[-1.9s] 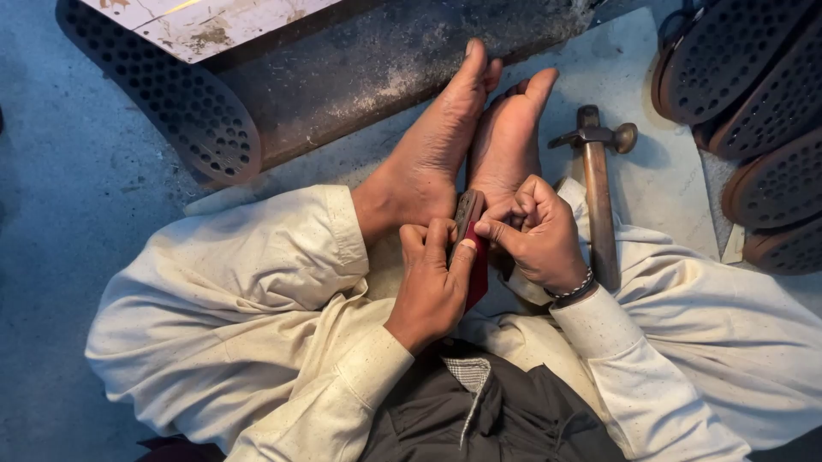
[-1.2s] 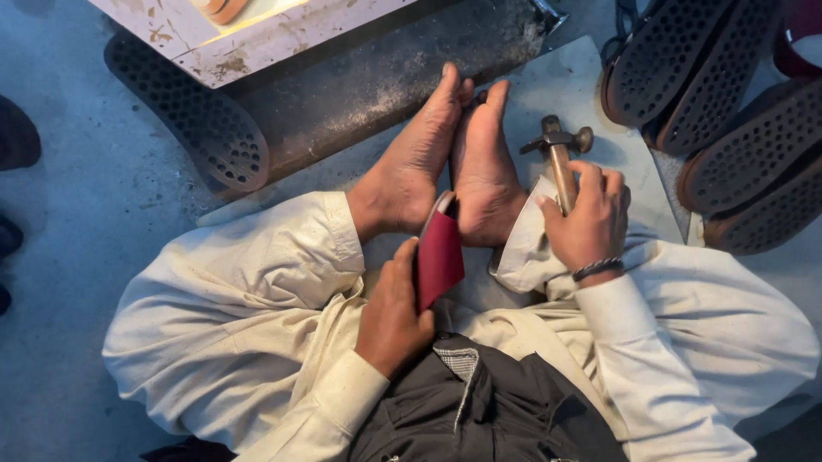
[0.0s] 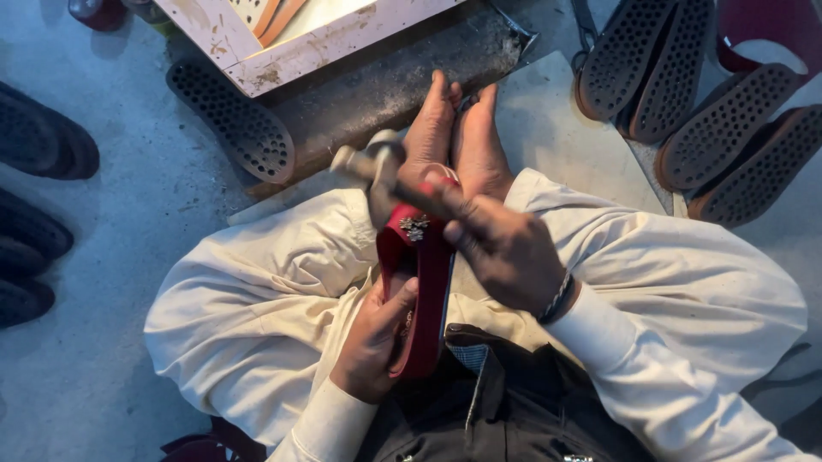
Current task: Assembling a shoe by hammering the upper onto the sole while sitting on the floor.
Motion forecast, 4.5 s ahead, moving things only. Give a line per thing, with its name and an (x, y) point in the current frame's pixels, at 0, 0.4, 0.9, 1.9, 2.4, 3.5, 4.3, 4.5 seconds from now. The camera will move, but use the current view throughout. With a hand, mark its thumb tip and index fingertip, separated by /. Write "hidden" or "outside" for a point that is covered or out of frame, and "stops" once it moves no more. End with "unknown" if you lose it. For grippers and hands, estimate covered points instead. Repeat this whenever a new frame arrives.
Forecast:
wooden-handled hammer: (421, 196) (391, 284) (475, 246) (414, 233) (394, 373) (520, 176) (535, 216) (528, 221)
red sandal with flower ornament: (419, 267) (390, 240) (394, 186) (407, 317) (371, 283) (402, 272) (356, 163) (387, 170)
left hand: (416, 281)/(424, 260) (421, 242)/(403, 229) (370, 239)/(296, 160) (420, 250)/(427, 196) (340, 213)/(340, 205) (425, 192)/(422, 159) (397, 202)/(373, 172) (410, 180)/(392, 170)
right hand: (448, 230)/(436, 182) (407, 332)/(399, 252) (486, 273)/(484, 236) (438, 262)/(415, 199) (415, 376)/(380, 340) (518, 200)/(505, 200) (513, 192)/(512, 233) (507, 210)/(494, 222)

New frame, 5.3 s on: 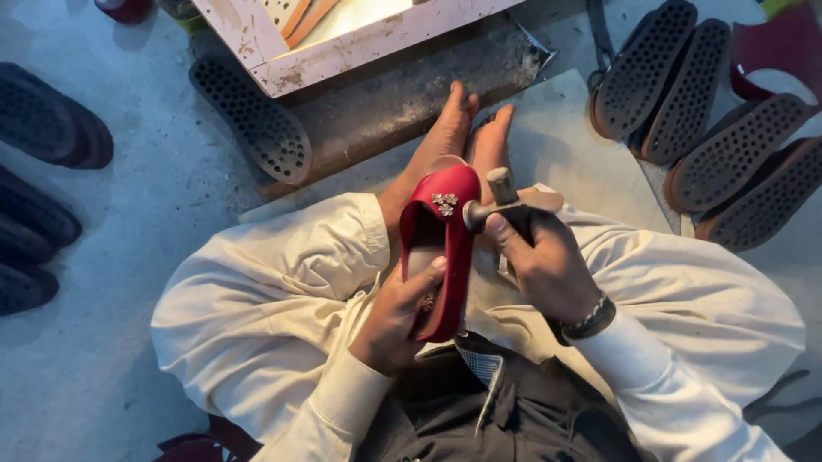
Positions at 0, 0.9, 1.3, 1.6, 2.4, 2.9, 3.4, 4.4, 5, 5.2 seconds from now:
wooden-handled hammer: (520, 228) (446, 227) (483, 190) (533, 163) (534, 177) (535, 184) stops
red sandal with flower ornament: (437, 246) (424, 205) (424, 212) (374, 212) outside hidden hidden hidden hidden hidden
left hand: (445, 256)/(446, 245) (395, 272)/(391, 231) (393, 266)/(386, 227) (366, 257)/(347, 228) (205, 258)/(211, 241) (339, 208)/(348, 212) (432, 202)/(436, 199) outside outside outside
right hand: (480, 201)/(484, 233) (434, 238)/(434, 207) (465, 196)/(473, 172) (531, 195)/(535, 139) (33, 10)/(59, 31) (451, 206)/(447, 191) (443, 209)/(445, 202) (377, 160)/(397, 166) (385, 149)/(404, 157) (385, 147)/(405, 156)

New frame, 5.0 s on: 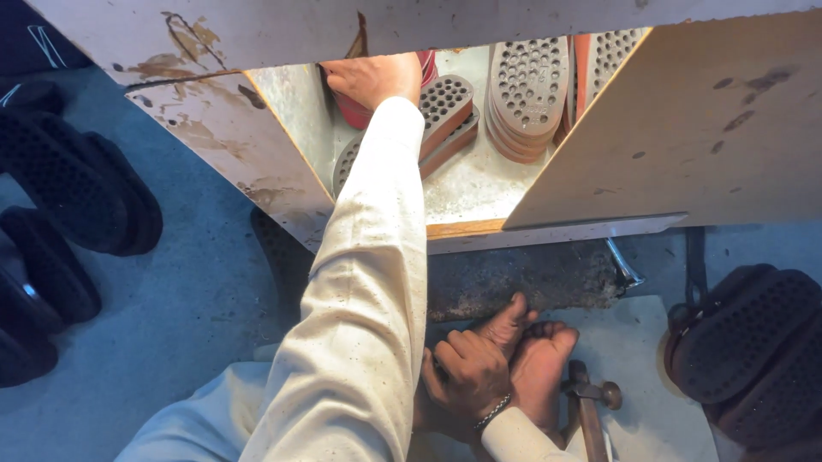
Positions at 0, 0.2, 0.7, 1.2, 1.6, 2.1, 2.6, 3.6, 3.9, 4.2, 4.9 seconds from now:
red shoe upper with flower ornament: (385, 64) (391, 69) (368, 77) (437, 269) (397, 368) (411, 445) (452, 409) (508, 330) (543, 390) outside outside
perforated brown-edged sole: (530, 77) (530, 77) (530, 77) (530, 77) (530, 77) (530, 77) (523, 77) (442, 158) (422, 382) (530, 447) (529, 460)
left hand: (387, 47)/(363, 53) (399, 36)/(383, 65) (397, 50)/(371, 22) (388, 262)/(391, 266) (378, 325)/(392, 347) (403, 320)/(405, 295) (554, 118)/(558, 116) (434, 205)/(437, 185) outside/(414, 391) (520, 439)/(514, 438) outside/(549, 434)
right hand: (429, 349)/(448, 369) (429, 347)/(449, 368) (431, 347)/(447, 366) (440, 352)/(441, 361) outside/(446, 413) (429, 431)/(447, 402) (478, 437)/(500, 397) (549, 361)/(546, 329) (614, 415)/(624, 456) outside outside

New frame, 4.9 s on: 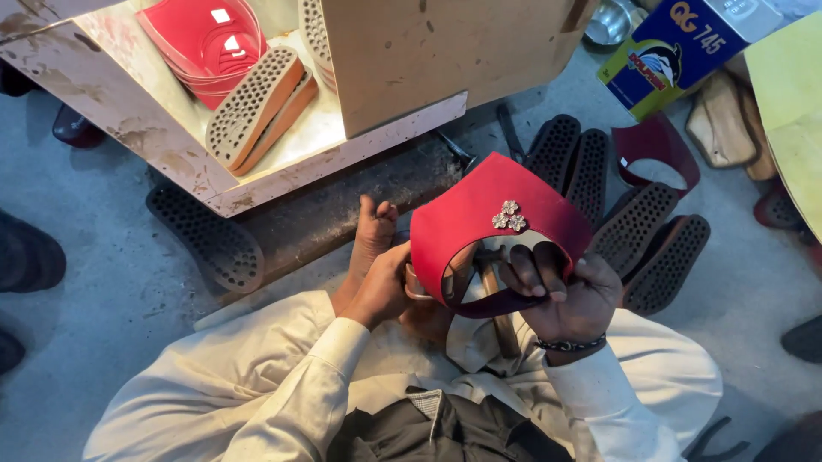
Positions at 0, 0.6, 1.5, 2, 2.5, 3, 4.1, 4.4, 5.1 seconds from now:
red shoe upper with flower ornament: (501, 225) (464, 175) (317, 261) (393, 241) (402, 271) (402, 274) (403, 275) (403, 274) (419, 318)
perforated brown-edged sole: (424, 282) (412, 267) (411, 274) (418, 284) (410, 289) (403, 289) (403, 288) (404, 287) (417, 298)
left hand: (434, 291)/(431, 259) (419, 287)/(373, 218) (335, 272)/(321, 256) (394, 259)/(395, 239) (419, 295)/(414, 259) (420, 292)/(412, 261) (419, 286)/(410, 263) (419, 289)/(410, 263) (432, 344)/(426, 321)
right hand: (583, 266)/(572, 281) (503, 201)/(500, 192) (410, 292)/(423, 264) (426, 248)/(421, 206) (430, 264)/(421, 257) (426, 267)/(420, 265) (415, 278)/(409, 264) (414, 276)/(413, 268) (469, 290)/(467, 306)

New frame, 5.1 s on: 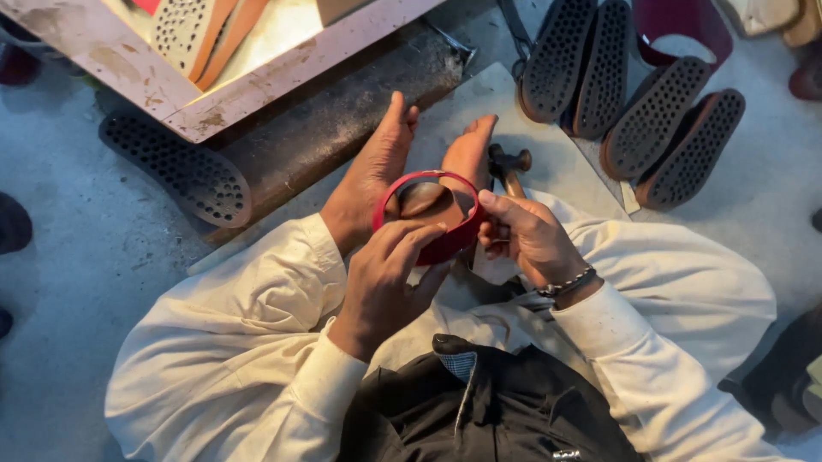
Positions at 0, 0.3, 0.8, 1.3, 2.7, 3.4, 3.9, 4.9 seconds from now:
red shoe upper with flower ornament: (430, 231) (437, 241) (438, 249) (431, 245) (417, 259) (413, 247) (419, 256) (416, 259)
perforated brown-edged sole: (426, 208) (422, 251) (424, 264) (419, 263) (415, 278) (424, 265) (428, 266) (424, 250)
left hand: (449, 256)/(439, 230) (440, 291)/(428, 258) (448, 317)/(433, 275) (445, 317)/(431, 285) (432, 300)/(413, 280) (427, 258)/(425, 263) (442, 264)/(436, 268) (416, 219)/(409, 220)
right hand: (484, 195)/(483, 214) (440, 241)/(458, 250) (435, 241)/(454, 250) (426, 252)/(449, 260) (416, 236)/(426, 233) (416, 253)/(426, 190) (426, 262)/(428, 209) (423, 258)/(426, 210)

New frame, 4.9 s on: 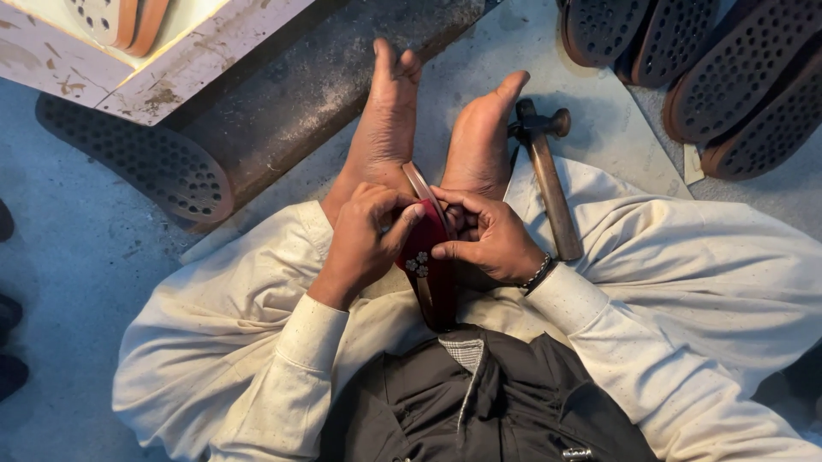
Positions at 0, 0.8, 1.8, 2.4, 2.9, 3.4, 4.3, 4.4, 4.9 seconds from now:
red shoe upper with flower ornament: (424, 254) (424, 255) (411, 252) (371, 278) (391, 297) (450, 266) (442, 277) (450, 280) (449, 283)
perforated brown-edged sole: (433, 244) (433, 247) (425, 253) (412, 260) (441, 290) (392, 244) (417, 276) stops
left hand: (423, 210)/(416, 209) (425, 210)/(417, 212) (444, 294)/(392, 280) (405, 329)/(395, 310) (414, 358)/(411, 336) (400, 324)/(403, 296) (410, 319)/(401, 264) (411, 319)/(400, 262) (447, 342)/(417, 278)
right hand: (433, 252)/(437, 191) (433, 230)/(434, 192) (427, 209)/(428, 192) (460, 228)/(480, 184) (483, 258)/(469, 205) (525, 237)/(493, 178) (438, 316)/(441, 313) (437, 325)/(441, 323) (445, 292)/(449, 294)

